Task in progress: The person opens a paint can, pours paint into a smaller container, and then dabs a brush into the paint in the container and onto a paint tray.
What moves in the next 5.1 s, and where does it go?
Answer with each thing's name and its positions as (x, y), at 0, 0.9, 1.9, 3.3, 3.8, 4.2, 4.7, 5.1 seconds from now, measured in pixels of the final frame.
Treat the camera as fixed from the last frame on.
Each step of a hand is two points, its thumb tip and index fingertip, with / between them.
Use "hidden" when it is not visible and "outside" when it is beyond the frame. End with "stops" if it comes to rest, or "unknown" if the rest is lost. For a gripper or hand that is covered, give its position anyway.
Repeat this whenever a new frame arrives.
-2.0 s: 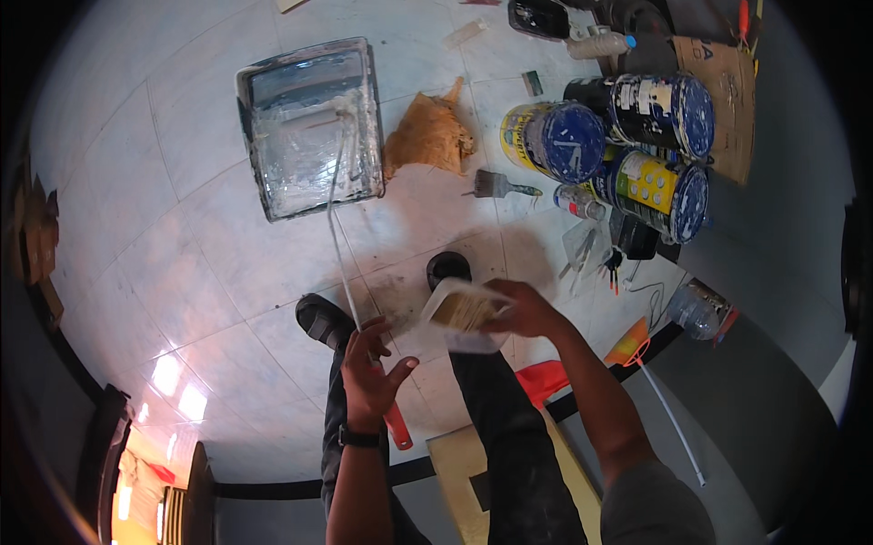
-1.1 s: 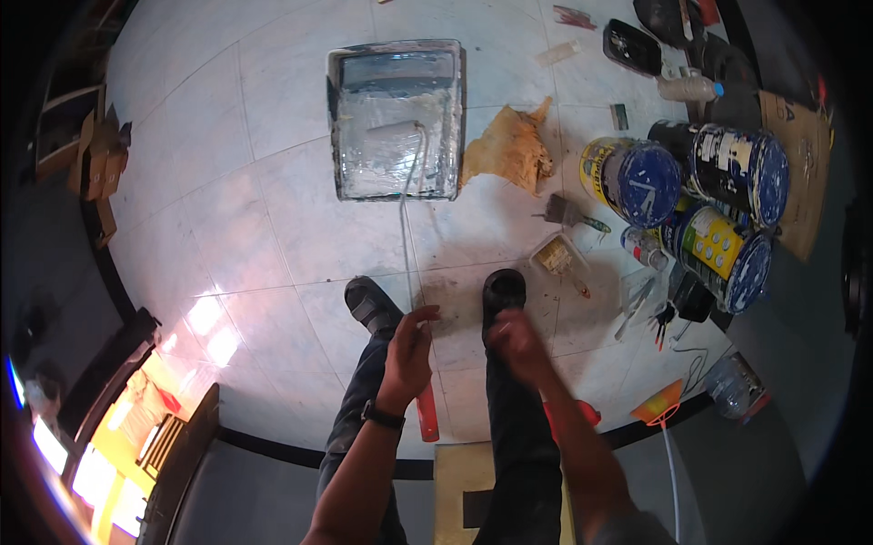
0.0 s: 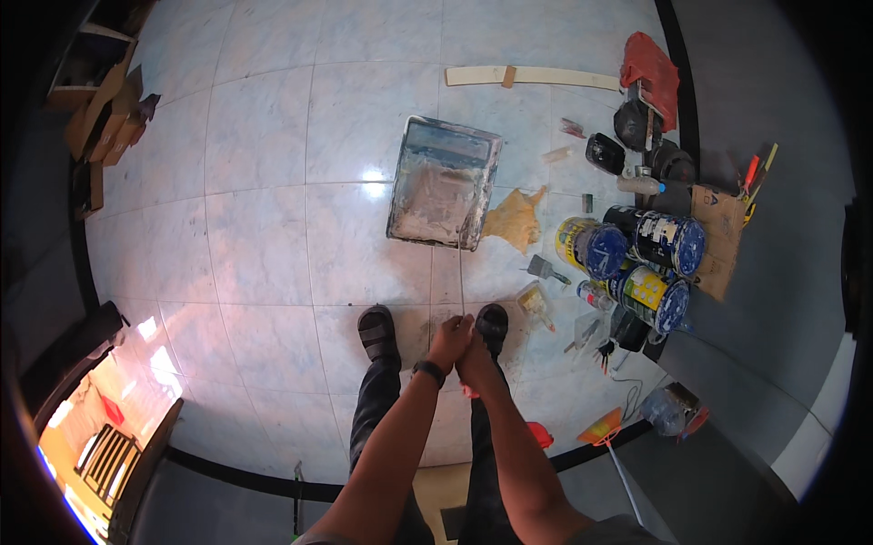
long-handled paint roller with orange grip: (461, 270) (461, 264) (480, 265) (462, 309) (446, 302) (463, 286) (448, 272) (456, 236)
left hand: (473, 317)/(474, 323) (379, 451)/(370, 439) (406, 472)/(383, 446) (409, 467)/(386, 442) (413, 472)/(386, 447) (421, 443)/(402, 425) (442, 313)/(447, 338) (449, 280)/(453, 302)
right hand: (456, 343)/(474, 331) (453, 321)/(470, 335) (470, 315)/(487, 321) (473, 371)/(473, 402) (448, 363)/(441, 399) (465, 352)/(457, 390) (442, 328)/(422, 354) (449, 297)/(428, 322)

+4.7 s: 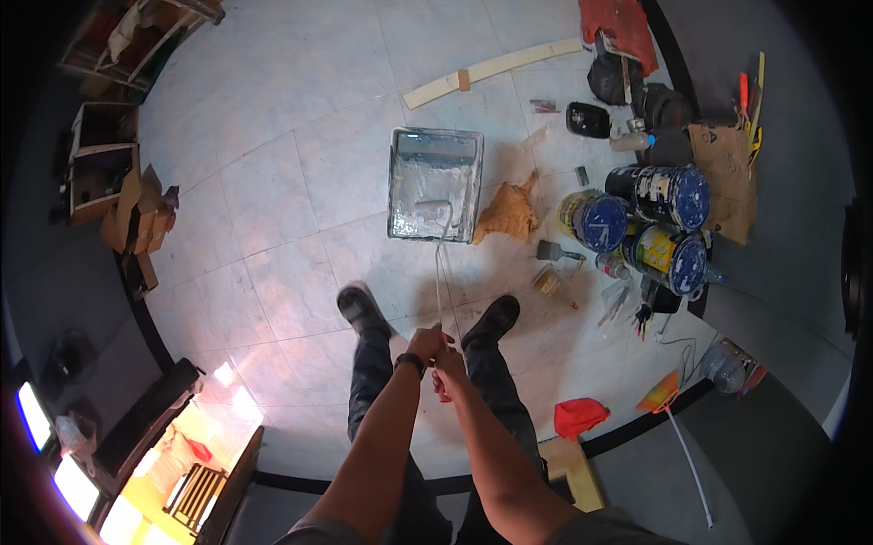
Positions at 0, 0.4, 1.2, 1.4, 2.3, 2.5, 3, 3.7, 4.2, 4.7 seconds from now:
long-handled paint roller with orange grip: (438, 283) (437, 250) (433, 242) (440, 261) (441, 250) (433, 291) (429, 240) (428, 255) (431, 291) (432, 235)
left hand: (441, 320)/(452, 339) (440, 290)/(450, 308) (431, 253)/(432, 266) (441, 277)/(439, 275) (440, 248)/(442, 266) (433, 287)/(436, 307) (432, 238)/(435, 261) (431, 253)/(433, 275) (431, 285)/(435, 309) (432, 233)/(436, 259)
right hand: (441, 333)/(431, 358) (440, 306)/(431, 330) (414, 312)/(410, 340) (429, 332)/(420, 369) (434, 327)/(424, 365) (431, 362)/(423, 401) (422, 315)/(417, 350) (420, 330)/(416, 365) (425, 367)/(417, 404) (422, 311)/(416, 344)

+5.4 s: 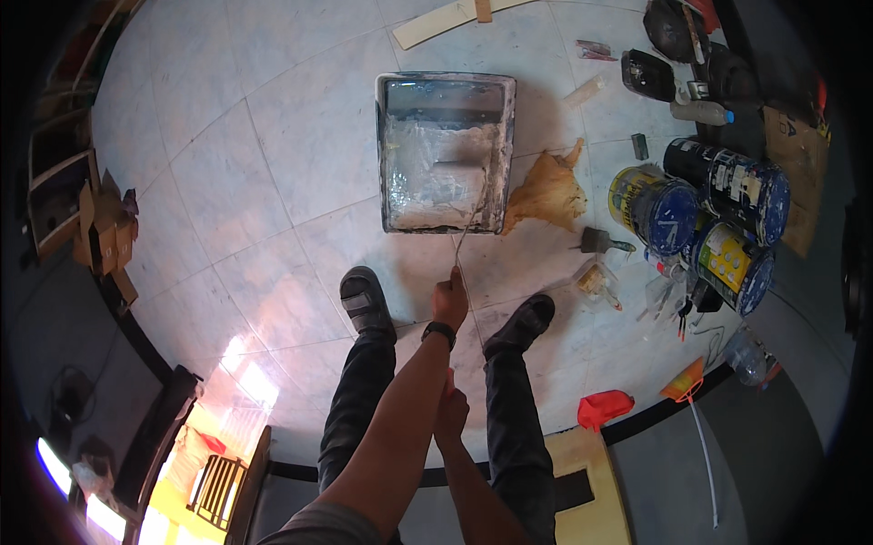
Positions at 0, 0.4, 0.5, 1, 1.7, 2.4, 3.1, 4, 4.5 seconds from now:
long-handled paint roller with orange grip: (456, 267) (450, 232) (445, 234) (442, 272) (447, 297) (465, 272) (447, 221) (454, 223) (447, 271)
left hand: (456, 264)/(460, 295) (450, 227)/(451, 259) (449, 226)/(454, 259) (439, 267)/(447, 297) (447, 290)/(455, 320) (460, 266)/(467, 297) (449, 215)/(458, 251) (452, 214)/(461, 251) (447, 265)/(455, 300)
right hand: (430, 378)/(439, 396) (421, 344)/(428, 364) (425, 343)/(426, 365) (441, 375)/(440, 411) (456, 399)/(453, 436) (461, 382)/(457, 413) (447, 337)/(441, 378) (448, 339)/(442, 383) (445, 376)/(441, 415)

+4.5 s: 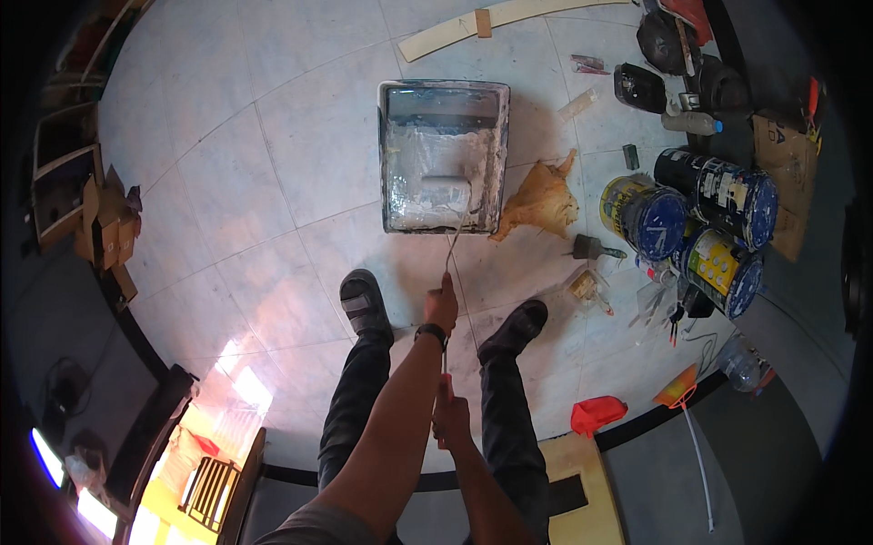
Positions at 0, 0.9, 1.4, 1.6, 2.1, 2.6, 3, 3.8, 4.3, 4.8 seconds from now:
long-handled paint roller with orange grip: (446, 275) (452, 269) (464, 255) (467, 261) (508, 252) (547, 296) (620, 347) (672, 277) (558, 229) (509, 246)
left hand: (446, 270)/(453, 304) (449, 261)/(456, 294) (454, 257)/(453, 271) (411, 334)/(413, 316) (355, 378)/(360, 365) (418, 433)/(411, 412) (418, 450)/(424, 432) (442, 476)/(425, 453) (383, 256)/(353, 244) (385, 218)/(383, 216)
right hand: (442, 376)/(438, 414) (446, 369)/(441, 407) (451, 372)/(452, 399) (463, 374)/(473, 385) (494, 362)/(497, 372) (543, 441)/(540, 442) (564, 459)/(559, 461) (621, 417)/(620, 424) (491, 387)/(501, 403) (487, 395)/(494, 401)

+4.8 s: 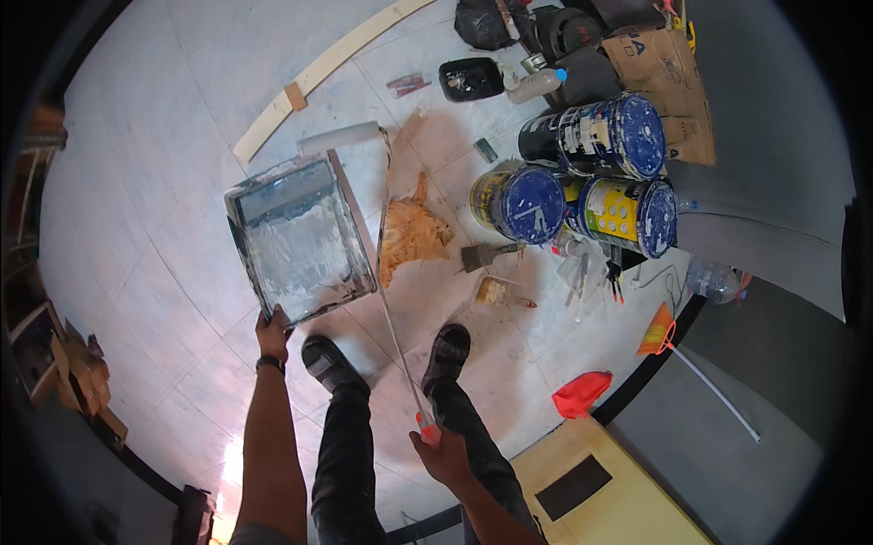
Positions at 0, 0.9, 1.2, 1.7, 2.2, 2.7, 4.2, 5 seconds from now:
long-handled paint roller with orange grip: (382, 293) (453, 222) (464, 201) (437, 189) (436, 182) (451, 265) (353, 255) (353, 255)
paint-stained roller tray: (300, 238) (446, 62) (501, 43) (516, 63) (514, 58) (364, 166) (342, 206) (342, 206)
left hand: (281, 304)/(281, 302) (368, 76)/(362, 72) (436, 63)/(439, 51) (454, 78)/(462, 67) (442, 69)/(455, 58) (311, 217)/(312, 223) (309, 484)/(320, 485) (395, 285)/(383, 225)
right hand: (413, 434)/(426, 436) (474, 453)/(483, 454) (479, 475)/(484, 469) (473, 480)/(479, 473) (473, 473)/(477, 466) (444, 426)/(453, 428) (501, 491)/(480, 492) (514, 291)/(518, 289)

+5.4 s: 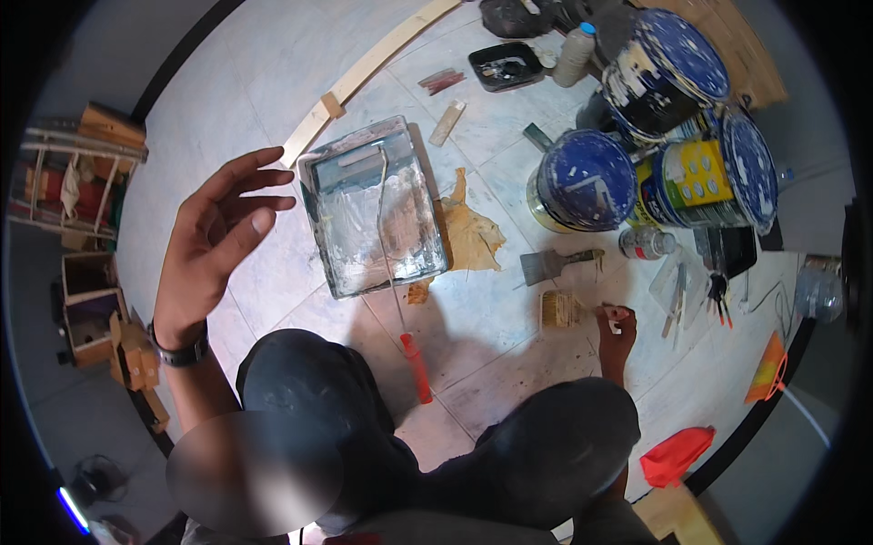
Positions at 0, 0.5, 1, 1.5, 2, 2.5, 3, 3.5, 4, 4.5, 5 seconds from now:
paint-stained roller tray: (372, 207) (377, 212) (371, 213) (366, 210) (343, 217) stops
paintbrush with yellow bristles and red-tipped handle: (578, 312) (434, 251) (343, 227) (340, 229) (347, 239) (346, 269) (349, 277) (313, 241) (313, 233) (298, 210) (278, 210)
left hand: (281, 213)/(286, 158) (336, 263)/(319, 259) (337, 260)/(345, 270) (337, 260)/(344, 267) (380, 251)/(405, 258) (361, 235)/(377, 236) (365, 226)/(366, 237) (325, 214)/(330, 224) (328, 237)/(325, 198) (323, 223)/(342, 208) (306, 224)/(332, 211)
right hand: (605, 312)/(610, 311) (507, 231)/(512, 239) (405, 220)/(413, 224) (390, 246)/(395, 237) (435, 230)/(429, 237) (385, 230)/(385, 238) (363, 214)/(383, 228) (339, 200)/(351, 210) (335, 176)/(360, 190) (314, 169)/(338, 192) (295, 156)/(320, 187)

